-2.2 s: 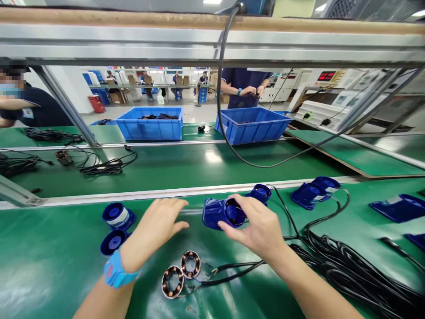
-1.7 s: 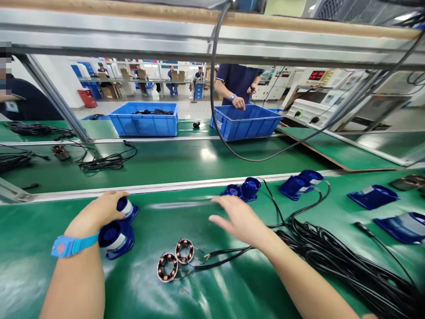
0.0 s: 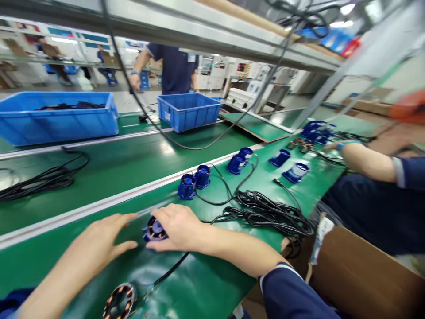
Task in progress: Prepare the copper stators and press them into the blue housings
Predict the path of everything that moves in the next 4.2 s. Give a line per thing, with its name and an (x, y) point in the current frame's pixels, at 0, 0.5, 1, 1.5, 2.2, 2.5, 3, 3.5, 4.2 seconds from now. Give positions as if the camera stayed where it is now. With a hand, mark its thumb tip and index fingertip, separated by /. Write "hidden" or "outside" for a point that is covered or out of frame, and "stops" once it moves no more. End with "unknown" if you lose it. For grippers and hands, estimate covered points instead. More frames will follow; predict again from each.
blue plastic housing: (203, 176) (203, 176) (203, 176) (203, 176) (203, 176) (203, 176) (203, 176) (203, 176) (254, 155)
blue plastic housing: (154, 232) (155, 233) (155, 233) (155, 233) (155, 233) (155, 233) (155, 233) (178, 224) (237, 174)
blue plastic housing: (15, 303) (76, 254) (112, 224) (148, 207) (147, 226) (146, 225) (148, 223) (172, 198) (226, 163)
blue plastic housing: (187, 186) (187, 186) (187, 186) (187, 186) (187, 186) (187, 186) (187, 186) (187, 186) (243, 159)
copper stator: (203, 171) (203, 171) (203, 171) (203, 171) (203, 171) (203, 171) (203, 171) (203, 171) (255, 151)
copper stator: (157, 228) (153, 228) (153, 228) (153, 228) (153, 228) (153, 228) (153, 228) (178, 220) (239, 170)
copper stator: (120, 302) (134, 241) (145, 192) (151, 200) (149, 222) (147, 221) (148, 218) (172, 193) (227, 159)
large black cable bundle: (272, 213) (272, 213) (272, 213) (272, 213) (272, 213) (272, 213) (272, 213) (289, 204) (309, 189)
right hand: (144, 252)/(153, 215) (133, 289)/(126, 283) (151, 206)/(143, 201) (156, 206)/(152, 203) (147, 243)/(143, 209) (142, 237)/(144, 206) (205, 232)/(198, 188) (285, 211)/(293, 195) (306, 193)/(318, 188)

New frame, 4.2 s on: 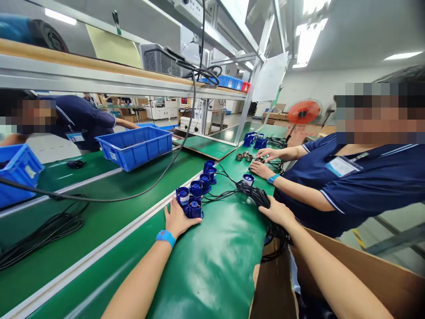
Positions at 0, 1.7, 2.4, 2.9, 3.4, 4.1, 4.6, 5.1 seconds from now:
black cable bundle: (43, 235) (75, 225) hidden hidden (164, 287) stops
left hand: (200, 219)/(175, 196) outside unknown
right hand: (259, 204)/(266, 196) (92, 232)/(88, 210) unknown

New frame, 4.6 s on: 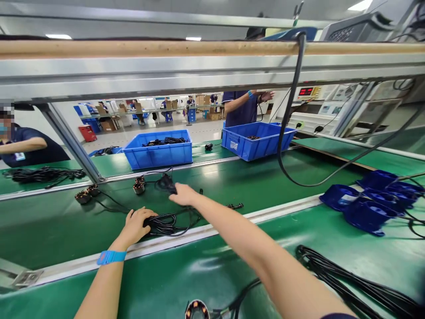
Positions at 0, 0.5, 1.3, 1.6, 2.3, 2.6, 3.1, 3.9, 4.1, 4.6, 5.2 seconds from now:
black cable bundle: (345, 279) (345, 279) (345, 279) (345, 279) (345, 279) (345, 279) (345, 279) (345, 279) (345, 279) (345, 279) (371, 288)
black cable bundle: (167, 184) (168, 211) (153, 150) (195, 155) (373, 182) outside outside (409, 291) (409, 291) (409, 291) (376, 279)
black cable bundle: (160, 224) (151, 215) (145, 153) (182, 159) (345, 193) outside (416, 285) (394, 294) (394, 294) (394, 294) (360, 283)
copper stator: (197, 311) (197, 311) (197, 311) (197, 311) (197, 311) (197, 311) (197, 311) (197, 311) (197, 311) (197, 311) outside
copper stator: (83, 197) (83, 197) (104, 203) (112, 216) (186, 212) (205, 260) (251, 264) (251, 264) (251, 264) (251, 264) (235, 300)
copper stator: (92, 191) (92, 191) (111, 192) (129, 199) (183, 204) (192, 239) hidden hidden hidden (205, 257) (211, 261)
copper stator: (139, 188) (139, 188) (145, 190) (150, 191) (254, 204) (255, 208) (240, 204) (219, 220) (214, 239) (217, 241) (221, 240)
copper stator: (140, 182) (140, 182) (147, 182) (167, 189) (238, 190) (244, 195) (247, 200) (251, 205) (244, 196) (229, 229) (237, 229)
left hand: (147, 228)/(156, 216) (120, 212)/(116, 214) (123, 213)/(112, 212) (143, 211)/(122, 202) (180, 217)/(182, 204) (189, 266)/(190, 242) (238, 200)/(236, 193) (216, 229)/(212, 227) (215, 249)/(209, 252) (178, 210)/(192, 204) (207, 209)/(218, 207)
right hand: (171, 199)/(175, 192) (165, 229)/(165, 201) (150, 159)/(157, 154) (195, 167)/(196, 157) outside/(357, 178) outside outside/(414, 246) (240, 194)/(250, 203) (234, 198)/(239, 204) (251, 256)/(235, 219) outside/(381, 260)

